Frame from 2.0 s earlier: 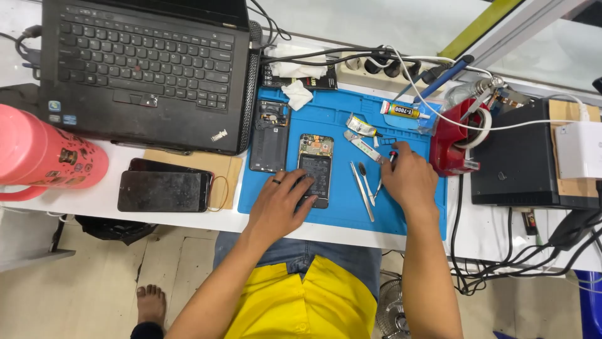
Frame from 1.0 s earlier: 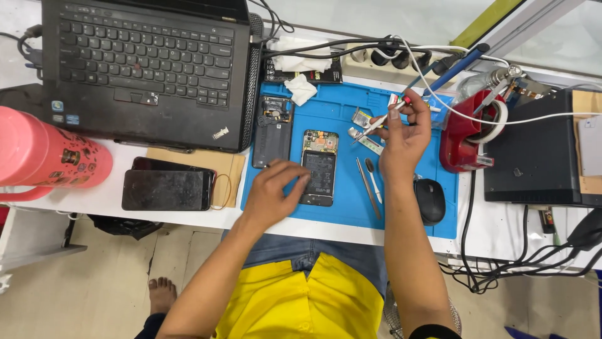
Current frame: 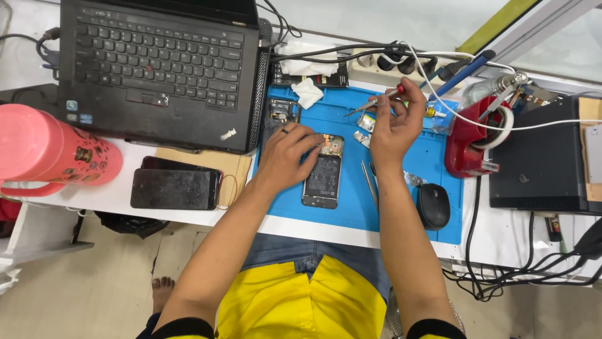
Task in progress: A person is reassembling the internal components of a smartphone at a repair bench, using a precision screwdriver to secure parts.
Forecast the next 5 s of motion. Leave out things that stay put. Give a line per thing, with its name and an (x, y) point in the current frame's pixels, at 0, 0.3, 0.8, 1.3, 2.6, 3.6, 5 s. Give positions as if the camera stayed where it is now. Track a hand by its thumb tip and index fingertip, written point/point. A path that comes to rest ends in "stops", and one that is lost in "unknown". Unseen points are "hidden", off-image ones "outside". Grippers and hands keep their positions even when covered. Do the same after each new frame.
silver precision screwdriver with red cap: (375, 101) (369, 100) (356, 104) (359, 103) (362, 106) (360, 104) (350, 110)
left hand: (319, 147)/(324, 142) (321, 151)/(327, 144) (313, 142)/(318, 137) (313, 141)/(318, 137) (333, 125)/(334, 114) (325, 120)/(329, 115) (316, 126)/(318, 124)
right hand: (387, 98)/(404, 79) (379, 96)/(394, 80) (365, 100)/(373, 83) (370, 97)/(382, 80) (375, 96)/(391, 87) (368, 99)/(390, 85) (353, 110)/(377, 93)

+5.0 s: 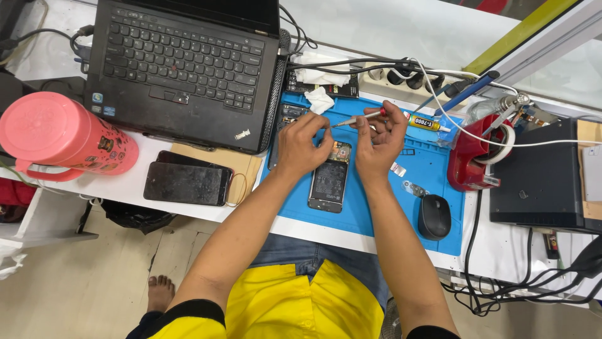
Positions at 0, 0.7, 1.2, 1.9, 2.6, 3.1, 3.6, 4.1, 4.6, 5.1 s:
silver precision screwdriver with red cap: (359, 119) (363, 118) (365, 117) (369, 117) (371, 122) (376, 120) (360, 118) (333, 112) (358, 126) (366, 159)
left hand: (326, 131)/(328, 130) (326, 128)/(326, 127) (328, 128)/(325, 127) (330, 124)/(328, 123) (334, 129)/(334, 125) (324, 125)/(329, 118) (297, 107)/(304, 105) (293, 103)/(300, 103) (311, 112)/(315, 108) (334, 171)/(336, 163)
right hand: (363, 118)/(386, 103) (370, 117)/(396, 104) (372, 115)/(397, 102) (375, 117)/(401, 106) (371, 122)/(402, 110) (378, 120)/(412, 108) (365, 116)/(385, 97) (337, 112)/(350, 89) (362, 122)/(385, 106) (366, 158)/(395, 149)

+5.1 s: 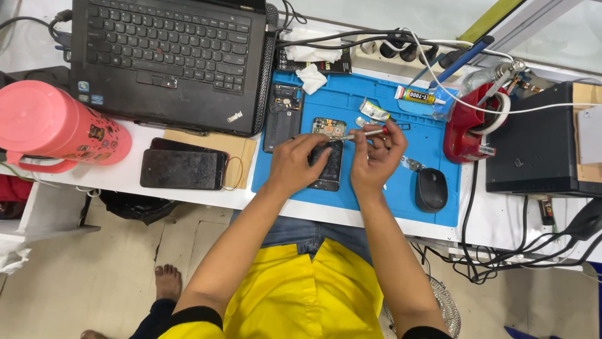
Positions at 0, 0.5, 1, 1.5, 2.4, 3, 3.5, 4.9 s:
silver precision screwdriver with red cap: (360, 135) (357, 139) (368, 137) (369, 137) (369, 142) (346, 176) stops
left hand: (329, 148)/(330, 139) (326, 145)/(328, 142) (322, 142)/(327, 140) (324, 141)/(329, 138) (328, 145)/(332, 141) (323, 171)/(325, 170) (324, 180)/(325, 179) (321, 181)/(325, 179)
right hand: (360, 134)/(389, 122) (357, 139)/(383, 128) (372, 136)/(403, 126) (370, 136)/(400, 128) (368, 142)/(399, 135) (347, 178)/(366, 168) (344, 184)/(359, 176) (348, 183)/(368, 170)

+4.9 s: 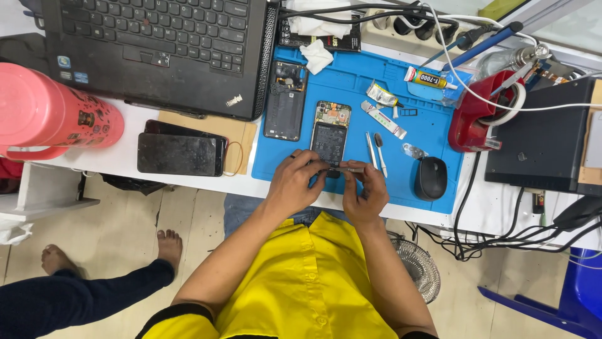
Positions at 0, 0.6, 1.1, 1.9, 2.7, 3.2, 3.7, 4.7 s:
silver precision screwdriver with red cap: (348, 169) (357, 153) (357, 154) (358, 156) (363, 158) (364, 158) (367, 161) (370, 165)
left hand: (323, 171)/(327, 168) (314, 162)/(323, 158) (317, 163)/(325, 159) (328, 169)/(330, 164) (315, 162)/(325, 159) (331, 170)/(334, 164) stops
right hand: (350, 172)/(371, 163) (357, 158)/(379, 134) (358, 158)/(381, 134) (362, 156)/(386, 138) (364, 159)/(393, 144) (368, 161)/(397, 144) (369, 164)/(401, 150) (371, 166)/(408, 156)

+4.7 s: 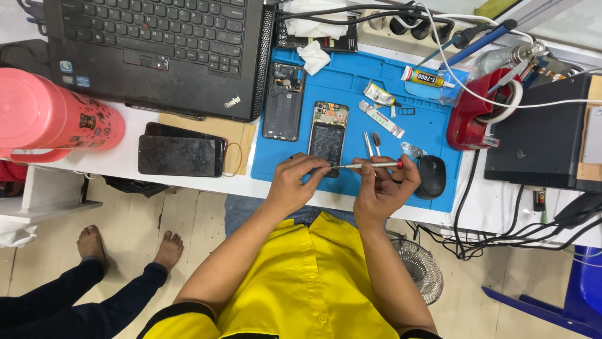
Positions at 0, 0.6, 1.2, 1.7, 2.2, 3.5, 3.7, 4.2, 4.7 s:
silver precision screwdriver with red cap: (368, 165) (370, 165) (367, 168) (362, 170) (343, 171) (331, 170) hidden hidden hidden
left hand: (326, 165)/(331, 163) (326, 165)/(331, 164) (326, 164)/(331, 164) (327, 167)/(330, 166) (319, 171)/(326, 170) (310, 167)/(322, 163) (305, 166)/(318, 159) stops
right hand: (369, 165)/(405, 155) (371, 166)/(407, 157) (365, 169)/(402, 161) (359, 172)/(391, 163) (344, 174)/(362, 166) (335, 173)/(342, 165) (330, 174)/(337, 167) (330, 172)/(330, 162) (334, 172)/(325, 164)

